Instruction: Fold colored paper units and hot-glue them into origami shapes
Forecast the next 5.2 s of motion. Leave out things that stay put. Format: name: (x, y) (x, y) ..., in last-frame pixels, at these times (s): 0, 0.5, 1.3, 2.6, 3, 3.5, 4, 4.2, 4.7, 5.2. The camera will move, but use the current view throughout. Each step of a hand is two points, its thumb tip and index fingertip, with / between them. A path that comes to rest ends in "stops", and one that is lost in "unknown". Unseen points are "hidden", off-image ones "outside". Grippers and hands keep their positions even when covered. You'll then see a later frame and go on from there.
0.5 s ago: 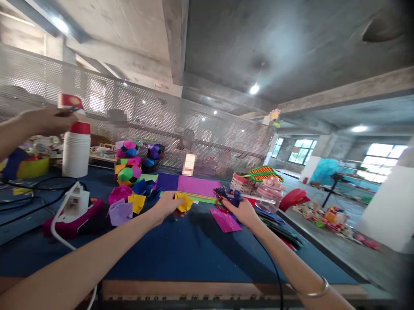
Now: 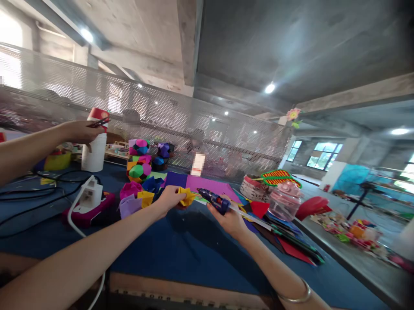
yellow folded paper unit: (187, 197) (187, 198) (189, 204) (189, 203) (188, 201) (189, 202) (191, 203) (192, 205) (192, 210) (190, 214)
dark blue hot glue gun: (216, 201) (216, 203) (213, 209) (213, 209) (219, 208) (244, 217) (248, 216) stops
left hand: (192, 195)/(189, 196) (192, 196)/(190, 197) (188, 203)/(190, 205) (189, 201)/(191, 203) (189, 198)/(190, 200) (191, 199)/(190, 200) (193, 202)/(193, 201) (195, 203)/(194, 204) (195, 209)/(196, 210) (191, 213)/(193, 215)
right hand: (211, 205)/(212, 202) (210, 208)/(209, 205) (208, 212)/(210, 210) (209, 211)/(209, 206) (215, 211)/(216, 205) (238, 221)/(242, 224) (262, 232)/(266, 238) (230, 215)/(228, 222) (200, 204)/(198, 208) (195, 210)/(196, 212)

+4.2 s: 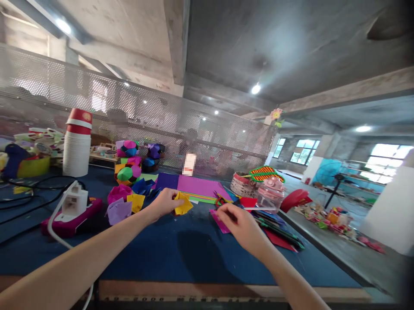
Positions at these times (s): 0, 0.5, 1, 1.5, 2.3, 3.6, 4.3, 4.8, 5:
yellow folded paper unit: (183, 204) (183, 209) (182, 213) (183, 212) (183, 209) (184, 210) (186, 209) (183, 206) (182, 204)
left hand: (186, 202)/(186, 203) (186, 208)/(188, 209) (183, 212)/(185, 213) (182, 211)/(183, 214) (182, 206)/(182, 210) (184, 204)/(188, 203) (187, 204)/(187, 202) (186, 202)/(185, 199) (186, 202)/(185, 199)
right hand: (219, 212)/(218, 218) (191, 202)/(190, 206) (187, 209)/(187, 210) (190, 208)/(188, 210) (193, 201)/(187, 203) (191, 204)/(190, 202) (198, 196)/(195, 198) (247, 224)/(250, 221) (237, 222)/(240, 219)

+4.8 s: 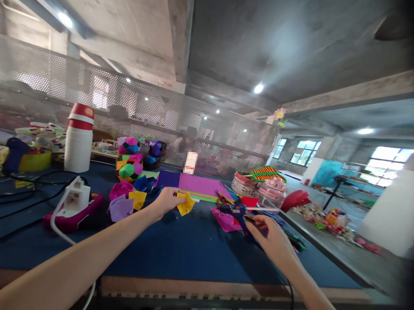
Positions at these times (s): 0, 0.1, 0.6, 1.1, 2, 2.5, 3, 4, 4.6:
dark blue hot glue gun: (237, 213) (237, 213) (221, 190) (208, 203) (206, 204) (207, 205) (209, 204) (239, 210) (239, 210)
right hand: (249, 224)/(252, 221) (239, 221)/(242, 219) (215, 194)/(215, 197) (203, 207)/(204, 202) (201, 208)/(203, 205) (202, 208)/(204, 205) (205, 209)/(206, 202) (247, 233)/(250, 228) (195, 196)/(194, 200)

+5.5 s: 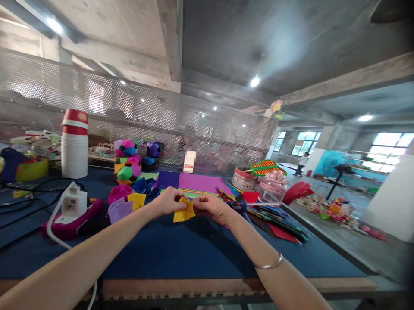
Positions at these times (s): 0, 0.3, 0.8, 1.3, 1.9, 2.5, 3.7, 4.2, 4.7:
yellow folded paper unit: (184, 210) (184, 212) (183, 213) (183, 215) (183, 217) (183, 215) (187, 214) (183, 202) (188, 200)
left hand: (187, 206)/(190, 204) (186, 209)/(189, 209) (183, 208)/(186, 209) (181, 209)/(184, 211) (185, 205)/(187, 208) (184, 205)/(187, 209) (184, 206)/(187, 207) (181, 193)/(184, 193) (183, 195)/(185, 192)
right hand: (194, 202)/(194, 206) (191, 207)/(193, 210) (186, 207)/(191, 212) (188, 207)/(189, 211) (189, 207)/(190, 209) (189, 208)/(188, 210) (190, 207)/(191, 209) (189, 199)/(188, 207) (193, 200)/(192, 202)

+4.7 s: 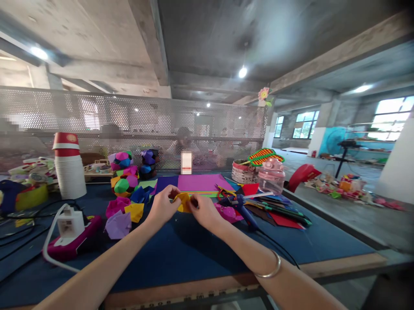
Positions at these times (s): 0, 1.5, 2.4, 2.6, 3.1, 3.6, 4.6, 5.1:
dark blue hot glue gun: (235, 202) (235, 202) (217, 184) (202, 189) (203, 197) (200, 201) (201, 202) (216, 194)
left hand: (178, 199)/(180, 195) (183, 201)/(184, 200) (179, 201)/(181, 200) (175, 200)/(177, 201) (175, 201)/(176, 203) (175, 203)/(178, 203) (174, 202)/(175, 204) (174, 199)/(175, 200)
right hand: (190, 202)/(189, 204) (212, 213)/(211, 213) (211, 190)/(212, 191) (197, 195)/(198, 195) (199, 203)/(198, 202) (197, 207)/(197, 203) (199, 206)/(199, 200) (212, 199)/(214, 197)

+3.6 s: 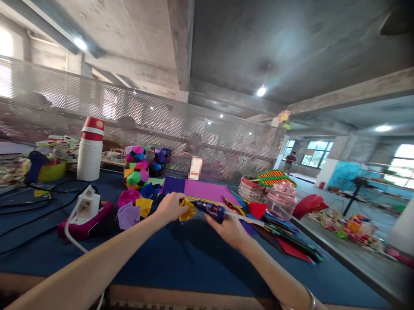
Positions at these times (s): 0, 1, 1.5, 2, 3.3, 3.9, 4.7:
yellow folded paper unit: (188, 209) (187, 208) (187, 206) (188, 208) (192, 214) (192, 216) (191, 218)
dark blue hot glue gun: (212, 209) (213, 211) (227, 206) (242, 216) (245, 216) stops
left hand: (185, 206)/(187, 207) (184, 205)/(184, 207) (184, 202)/(185, 203) (185, 203)/(187, 204) (192, 209)/(193, 211) (193, 211)/(195, 213) (191, 214)/(192, 215)
right hand: (208, 215)/(207, 211) (210, 214)/(209, 208) (222, 210)/(223, 208) (236, 220)/(240, 223) (199, 203)/(199, 208) (199, 211)/(199, 213) (196, 213)/(196, 218)

